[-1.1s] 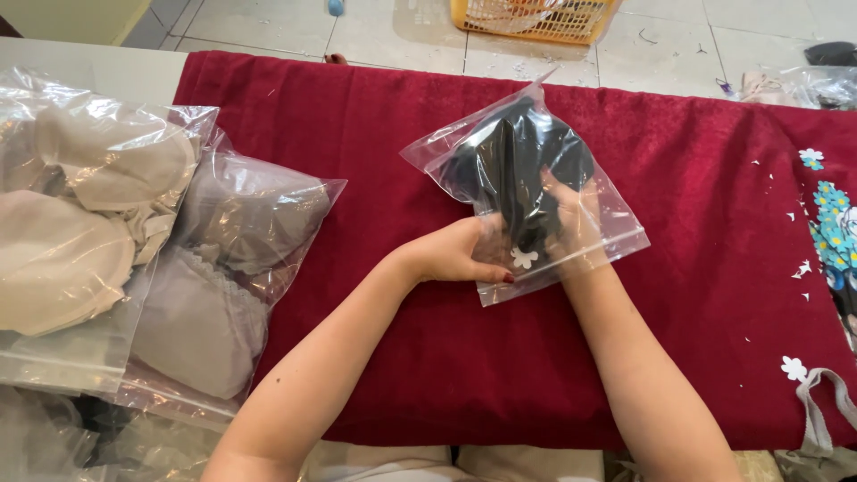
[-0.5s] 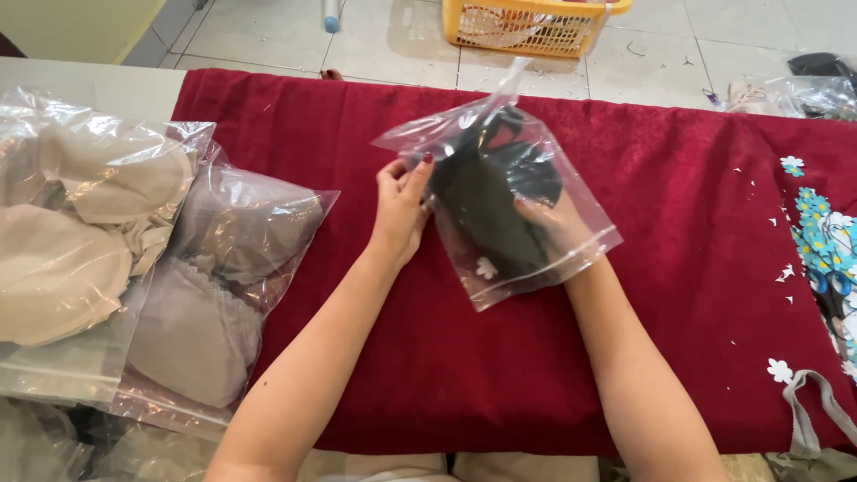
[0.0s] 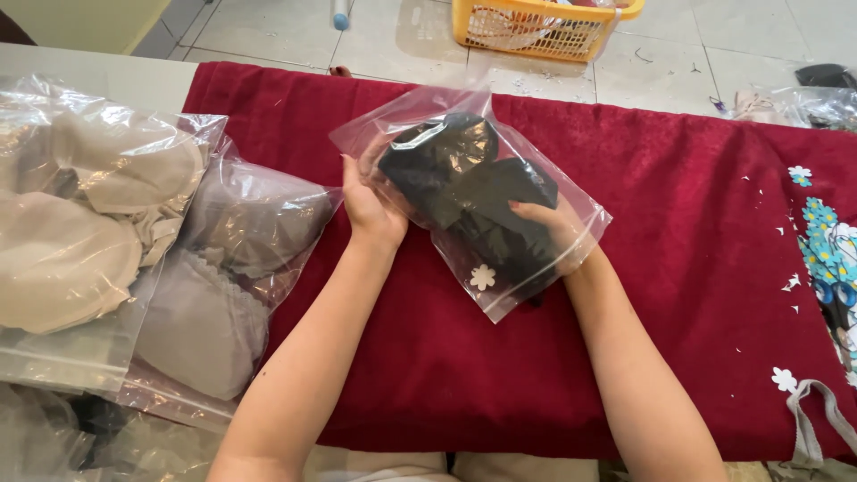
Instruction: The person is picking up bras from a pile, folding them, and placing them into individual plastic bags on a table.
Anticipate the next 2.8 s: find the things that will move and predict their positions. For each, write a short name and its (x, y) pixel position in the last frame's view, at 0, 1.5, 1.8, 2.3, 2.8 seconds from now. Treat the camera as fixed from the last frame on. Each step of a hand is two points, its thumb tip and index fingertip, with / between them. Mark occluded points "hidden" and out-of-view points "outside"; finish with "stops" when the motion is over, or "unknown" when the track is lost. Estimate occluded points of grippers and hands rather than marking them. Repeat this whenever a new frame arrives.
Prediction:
clear plastic zip bag: (475, 198) (479, 193) (483, 198) (492, 201) (423, 154)
black bra: (471, 197) (463, 180) (474, 191) (482, 193) (418, 152)
left hand: (345, 156)/(390, 138) (439, 156)/(415, 147) (469, 180)/(421, 143) (476, 186)/(444, 153) (414, 150)/(362, 141)
right hand: (492, 199)/(498, 173) (488, 202)/(524, 147) (500, 183)/(526, 144) (517, 173)/(526, 145) (518, 193)/(504, 179)

